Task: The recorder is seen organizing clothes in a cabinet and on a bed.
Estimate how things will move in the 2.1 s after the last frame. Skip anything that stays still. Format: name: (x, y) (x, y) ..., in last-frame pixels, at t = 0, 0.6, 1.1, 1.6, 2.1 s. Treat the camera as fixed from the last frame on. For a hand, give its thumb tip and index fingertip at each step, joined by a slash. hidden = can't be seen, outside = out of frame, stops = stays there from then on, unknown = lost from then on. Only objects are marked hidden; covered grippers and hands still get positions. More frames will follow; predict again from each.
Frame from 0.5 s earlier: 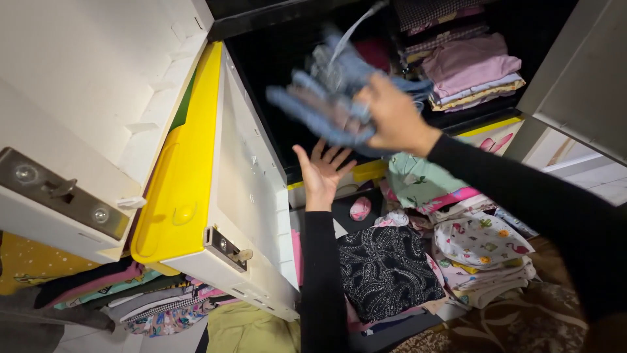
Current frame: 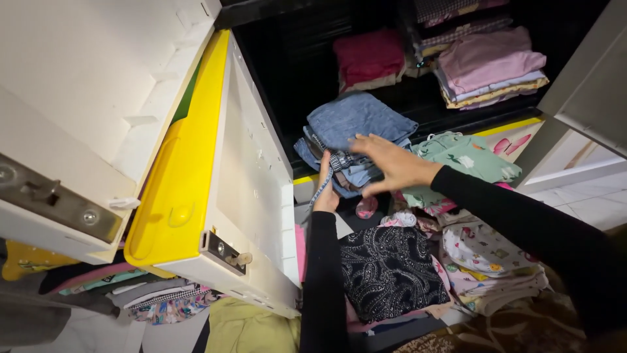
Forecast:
stack of folded jeans and pants: (351, 152) (349, 157) stops
left hand: (324, 151)/(343, 149) (327, 156)/(340, 158) (351, 175)/(354, 171) (344, 170)/(349, 169) (348, 178)/(350, 176)
right hand: (367, 194)/(352, 152) (352, 134)/(349, 119) (370, 118)/(365, 117) (364, 168)/(352, 124) (373, 136)/(371, 115)

